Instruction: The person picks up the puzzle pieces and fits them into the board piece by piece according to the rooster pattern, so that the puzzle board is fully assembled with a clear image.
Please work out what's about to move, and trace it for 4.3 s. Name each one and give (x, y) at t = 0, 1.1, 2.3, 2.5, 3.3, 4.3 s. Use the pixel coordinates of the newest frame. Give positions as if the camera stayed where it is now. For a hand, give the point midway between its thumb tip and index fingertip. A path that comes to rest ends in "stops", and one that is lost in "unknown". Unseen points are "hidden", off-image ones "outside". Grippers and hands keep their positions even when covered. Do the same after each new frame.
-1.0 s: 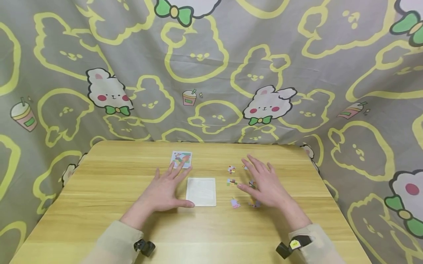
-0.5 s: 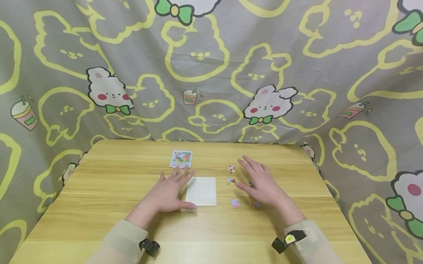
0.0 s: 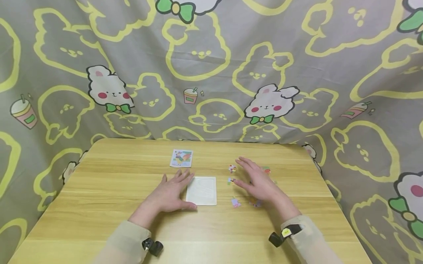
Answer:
right hand: (236, 171) (233, 170) (230, 170) (229, 171) (230, 171) (226, 173)

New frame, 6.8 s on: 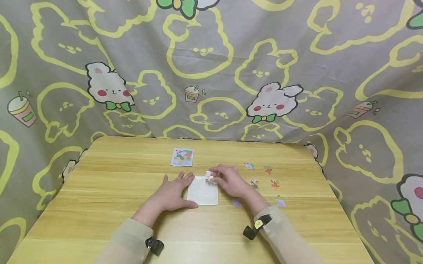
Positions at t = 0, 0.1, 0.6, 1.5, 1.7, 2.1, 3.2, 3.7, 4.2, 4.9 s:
puzzle piece with red and yellow rooster head: (209, 176) (207, 177) (201, 181) (195, 182) stops
right hand: (210, 176) (209, 177) (201, 181) (194, 182) (194, 182) (194, 182) (204, 179) (221, 175) (234, 171) (249, 167)

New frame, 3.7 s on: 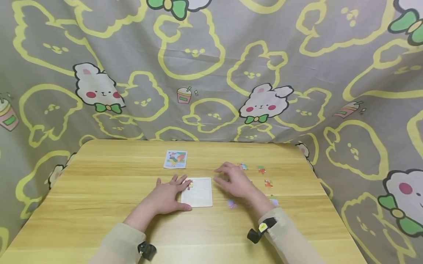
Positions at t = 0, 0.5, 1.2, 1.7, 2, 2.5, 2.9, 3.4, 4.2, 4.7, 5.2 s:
light blue puzzle piece: (243, 166) (243, 166) (243, 166) (243, 167) (241, 167) (240, 166) (240, 166) (235, 166) (226, 166) (222, 169) (213, 174)
right hand: (214, 177) (227, 172) (242, 167) (244, 168) (243, 167) (242, 168) (241, 168) (237, 167) (227, 168) (222, 171) (213, 177)

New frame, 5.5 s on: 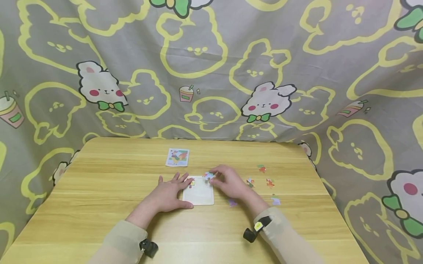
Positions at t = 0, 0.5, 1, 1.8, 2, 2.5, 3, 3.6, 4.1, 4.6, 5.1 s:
light blue puzzle piece: (208, 177) (201, 180) stops
right hand: (209, 178) (201, 181) (198, 182) (198, 183) (197, 183) (198, 183) (200, 181) (230, 173) (253, 169) (263, 169) (263, 169)

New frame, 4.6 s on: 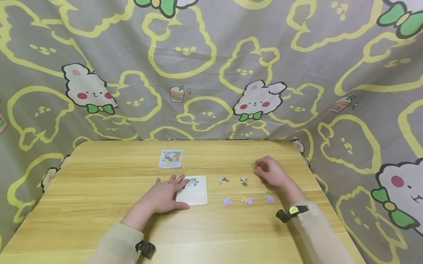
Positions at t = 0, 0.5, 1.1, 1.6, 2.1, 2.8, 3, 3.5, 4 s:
green and red-orange puzzle piece: (256, 167) (256, 168) (256, 166) (253, 163) (245, 162) (231, 169) (226, 170) (216, 174) (205, 179)
right hand: (256, 167) (256, 167) (256, 167) (252, 163) (244, 163) (229, 169) (226, 170) (216, 175) (205, 179)

